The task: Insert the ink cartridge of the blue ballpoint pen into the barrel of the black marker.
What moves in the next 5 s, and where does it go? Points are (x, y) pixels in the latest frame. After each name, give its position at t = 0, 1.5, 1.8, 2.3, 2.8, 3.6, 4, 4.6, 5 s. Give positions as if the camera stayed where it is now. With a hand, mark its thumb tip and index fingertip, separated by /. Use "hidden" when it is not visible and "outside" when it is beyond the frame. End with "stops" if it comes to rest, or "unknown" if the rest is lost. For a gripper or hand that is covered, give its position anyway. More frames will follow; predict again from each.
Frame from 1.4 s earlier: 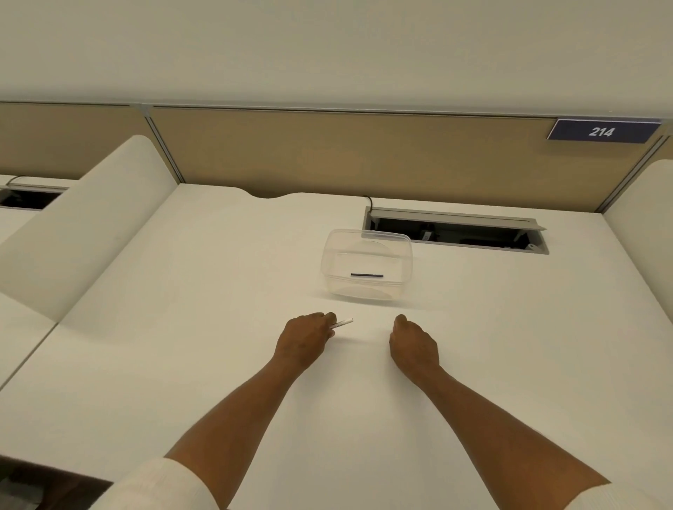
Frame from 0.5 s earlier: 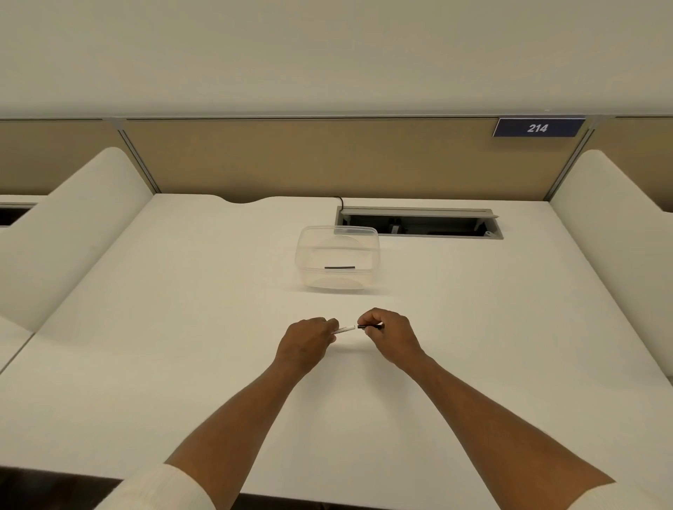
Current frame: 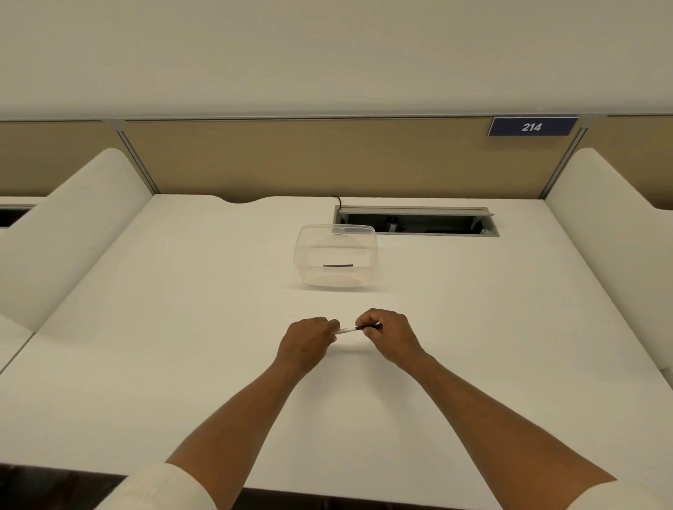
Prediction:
clear pen barrel with black end: (339, 331) (339, 333) (337, 332) (341, 333) (341, 331) (344, 326) (345, 325) (353, 327) (351, 321)
left hand: (330, 333)/(328, 333) (328, 334)/(326, 335) (327, 334)/(325, 334) (333, 333)/(331, 334) (331, 330)/(330, 333) (327, 324)/(332, 329) (334, 322)/(334, 324) (341, 324)/(342, 327) (339, 320)/(338, 322)
right hand: (371, 331)/(359, 328) (369, 332)/(358, 330) (376, 330)/(366, 326) (370, 333)/(364, 328) (371, 328)/(366, 329) (367, 316)/(374, 331) (367, 322)/(370, 334) (373, 318)/(378, 336) (369, 309)/(372, 333)

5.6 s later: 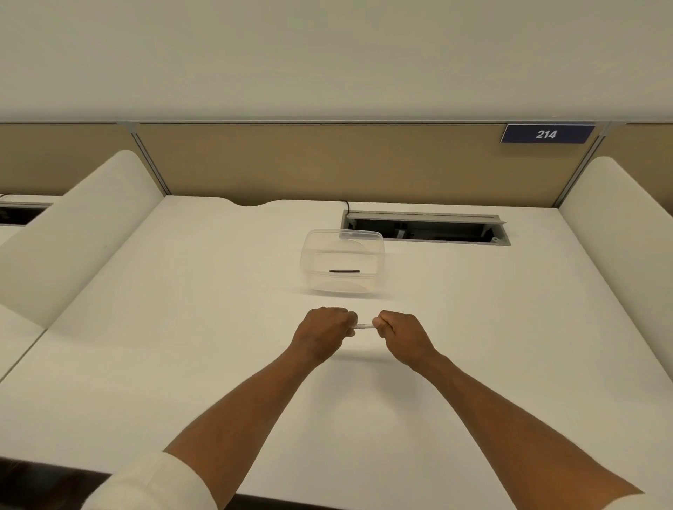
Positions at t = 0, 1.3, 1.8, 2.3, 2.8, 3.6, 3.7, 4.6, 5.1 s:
clear pen barrel with black end: (357, 326) (346, 319) (353, 323) (352, 321) (354, 322) (355, 320) (353, 324) (355, 326) (378, 321)
left hand: (346, 325)/(344, 326) (338, 323)/(334, 319) (345, 326)/(341, 321) (345, 325)/(340, 320) (345, 324)/(343, 319) (346, 323)/(342, 318) (346, 326)/(342, 320) (353, 327)/(354, 324) (365, 319)/(365, 309)
right hand: (377, 319)/(385, 336) (368, 316)/(372, 326) (372, 312)/(383, 333) (374, 318)/(378, 326) (374, 312)/(377, 333) (373, 313)/(382, 331) (373, 314)/(379, 336) (365, 326)/(366, 343) (386, 338)/(381, 347)

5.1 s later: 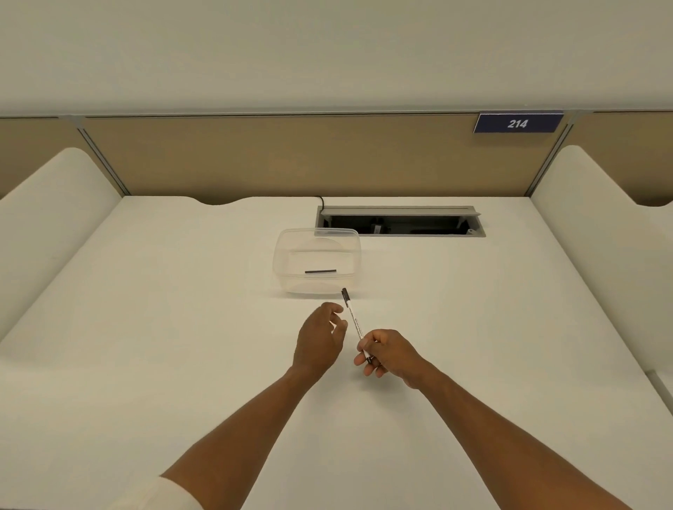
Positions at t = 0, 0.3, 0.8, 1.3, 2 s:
clear pen barrel with black end: (356, 325) (359, 326) (365, 327) (369, 332) (370, 333)
left hand: (342, 323)/(342, 313) (358, 320)/(353, 316) (368, 323)/(359, 313) (371, 330)/(366, 322) (369, 330)/(368, 329)
right hand: (365, 342)/(361, 352) (366, 341)/(362, 353) (365, 338)/(372, 344) (371, 337)/(371, 323) (374, 340)/(372, 326)

